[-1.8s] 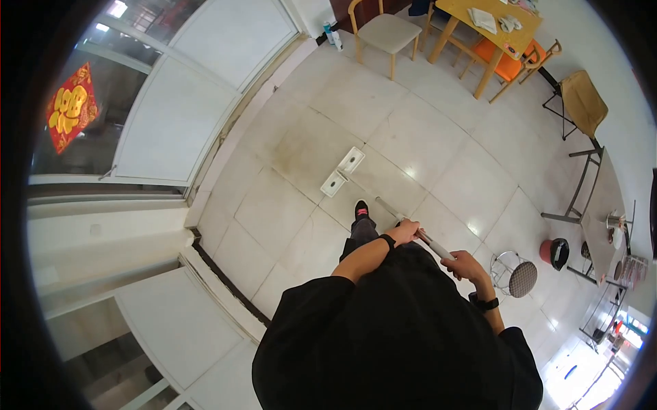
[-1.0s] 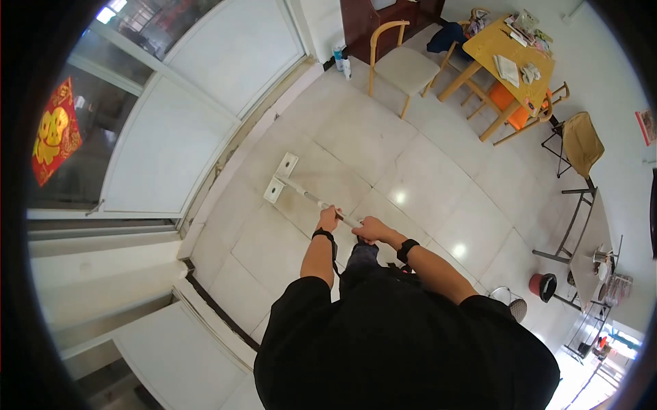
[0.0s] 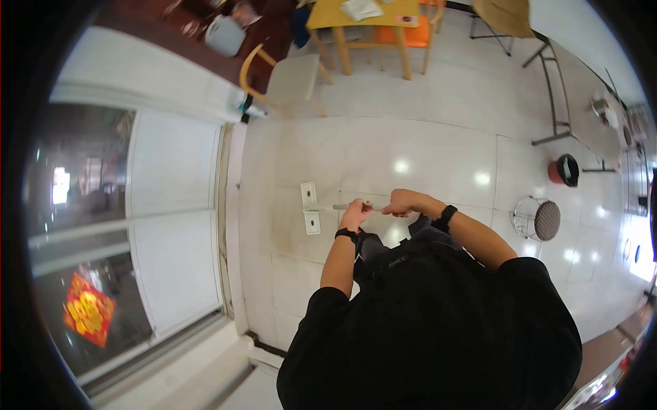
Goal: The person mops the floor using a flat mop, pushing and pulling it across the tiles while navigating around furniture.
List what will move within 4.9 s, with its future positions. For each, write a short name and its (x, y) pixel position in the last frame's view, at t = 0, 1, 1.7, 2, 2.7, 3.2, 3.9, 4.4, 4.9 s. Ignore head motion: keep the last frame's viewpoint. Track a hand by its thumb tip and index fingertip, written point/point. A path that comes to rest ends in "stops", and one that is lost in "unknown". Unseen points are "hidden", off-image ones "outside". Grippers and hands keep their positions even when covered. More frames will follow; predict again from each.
white flat mop: (311, 208) (469, 97) (478, 47) (494, 45) (515, 37) (504, 23) outside (525, 19) (566, 55)
left hand: (361, 201)/(362, 200) (501, 176)/(488, 173) (513, 121)/(499, 119) (520, 117)/(509, 116) (548, 103)/(543, 105) (541, 84)/(531, 83) (516, 34)/(514, 37) (555, 71)/(554, 72) (596, 112)/(595, 116)
right hand: (385, 212)/(399, 216) (521, 206)/(520, 217) (536, 127)/(536, 137) (539, 121)/(539, 133) (576, 105)/(578, 115) (569, 85)/(571, 92) (537, 27)/(539, 34) (583, 66)/(584, 76) (622, 115)/(622, 121)

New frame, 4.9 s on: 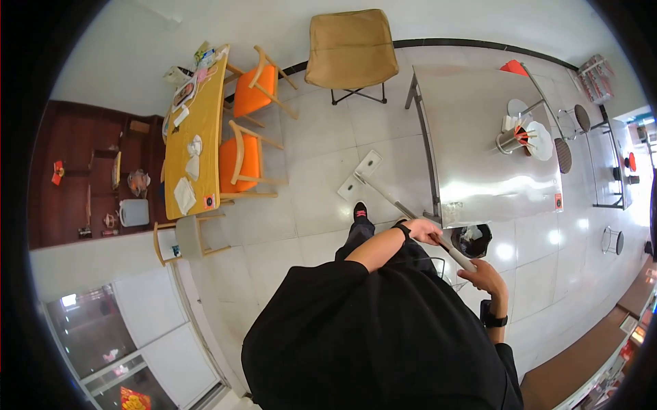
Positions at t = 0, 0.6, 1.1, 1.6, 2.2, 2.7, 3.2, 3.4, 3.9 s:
white flat mop: (359, 175) (357, 157) (325, 132) (289, 113) (286, 97) (294, 97) (288, 151) (281, 175) (259, 233)
left hand: (441, 231)/(440, 237) (430, 207)/(429, 213) (420, 173)/(421, 176) (367, 96)/(372, 100) (333, 86)/(336, 86) (358, 76)/(363, 78) (342, 112)/(343, 116) (331, 128)/(332, 130) (295, 175)/(297, 177)
right hand: (461, 272)/(468, 271) (458, 238)/(461, 241) (447, 186)/(450, 183) (384, 80)/(391, 81) (330, 48)/(344, 40) (375, 34)/(376, 35) (351, 69)/(348, 70) (333, 82)/(330, 84) (296, 148)/(294, 147)

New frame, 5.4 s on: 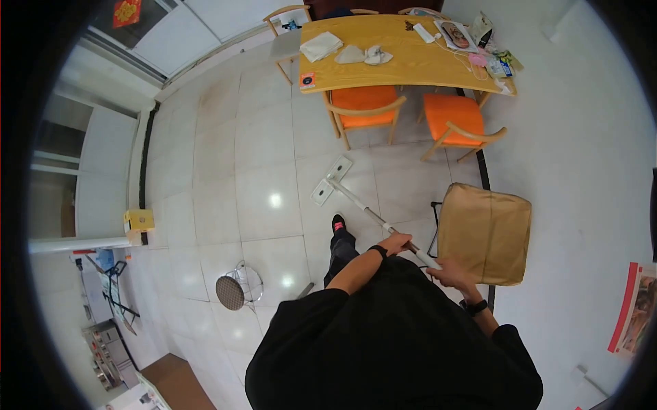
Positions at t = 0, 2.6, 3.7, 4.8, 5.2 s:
white flat mop: (333, 180) (304, 213) (224, 152) (301, 208) (289, 179)
left hand: (412, 238)/(409, 238) (369, 279)/(372, 274) (270, 195)/(272, 197) (353, 294)/(353, 291) (342, 256)/(341, 259)
right hand: (430, 269)/(433, 270) (382, 303)/(392, 306) (259, 215)/(263, 218) (353, 320)/(357, 329) (333, 286)/(335, 297)

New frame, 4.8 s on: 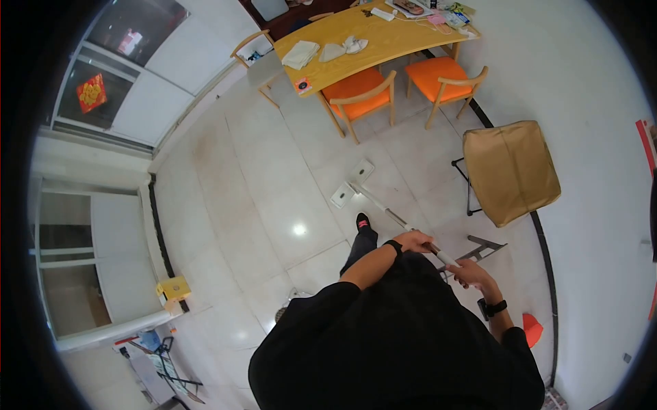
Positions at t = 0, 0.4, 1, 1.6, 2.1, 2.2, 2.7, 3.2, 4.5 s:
white flat mop: (353, 183) (329, 164) (280, 131) (284, 139) (331, 165) (342, 172) (333, 182) (298, 190) (264, 189)
left hand: (433, 249)/(431, 247) (406, 221)/(405, 224) (342, 179)/(343, 182) (337, 176)/(338, 179) (406, 204)/(406, 206) (420, 213)/(422, 215) (427, 226)/(426, 223) (391, 189)/(395, 194) (331, 203)/(335, 209)
right hand: (449, 267)/(454, 276) (417, 241)/(422, 253) (337, 189)/(342, 200) (329, 195)/(339, 204) (425, 227)/(434, 236) (447, 234)/(454, 241) (456, 239)/(461, 241) (405, 201)/(414, 202) (342, 224)/(350, 226)

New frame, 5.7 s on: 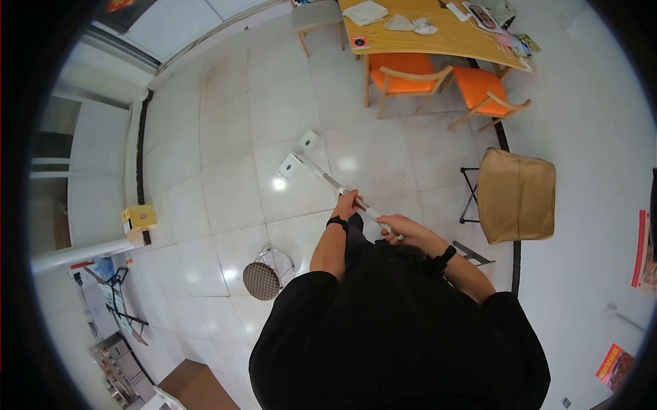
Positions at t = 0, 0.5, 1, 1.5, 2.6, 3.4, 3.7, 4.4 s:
white flat mop: (299, 154) (367, 187) (363, 171) (326, 153) (417, 171) (396, 145) (320, 165) (308, 223)
left hand: (358, 193)/(357, 197) (417, 223)/(416, 218) (429, 214)/(424, 208) (404, 181)/(399, 176) (458, 201)/(455, 198) (460, 200)/(454, 197) (387, 182)/(383, 184) (378, 219)/(377, 216)
right hand: (380, 219)/(379, 225) (463, 252)/(468, 257) (479, 236)/(479, 238) (451, 188)/(456, 190) (512, 215)/(516, 216) (507, 218)/(507, 216) (435, 197)/(440, 194) (425, 219)/(429, 215)

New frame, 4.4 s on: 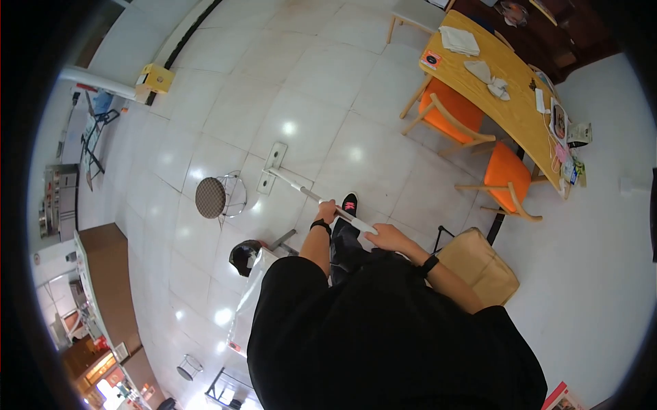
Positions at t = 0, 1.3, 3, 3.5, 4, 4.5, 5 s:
white flat mop: (272, 169) (289, 164) (362, 211) (388, 232) (426, 227) (458, 230) (425, 172)
left hand: (334, 211)/(335, 207) (372, 212)/(368, 213) (415, 252)/(412, 247) (423, 269)/(422, 264) (440, 270)/(440, 272) (447, 290)/(446, 292) (418, 240)/(415, 242)
right hand: (367, 234)/(374, 235) (398, 251)/(402, 259) (453, 304)/(457, 309) (463, 321)/(467, 322) (471, 337)/(471, 340) (469, 354)/(468, 360) (450, 298)/(452, 301)

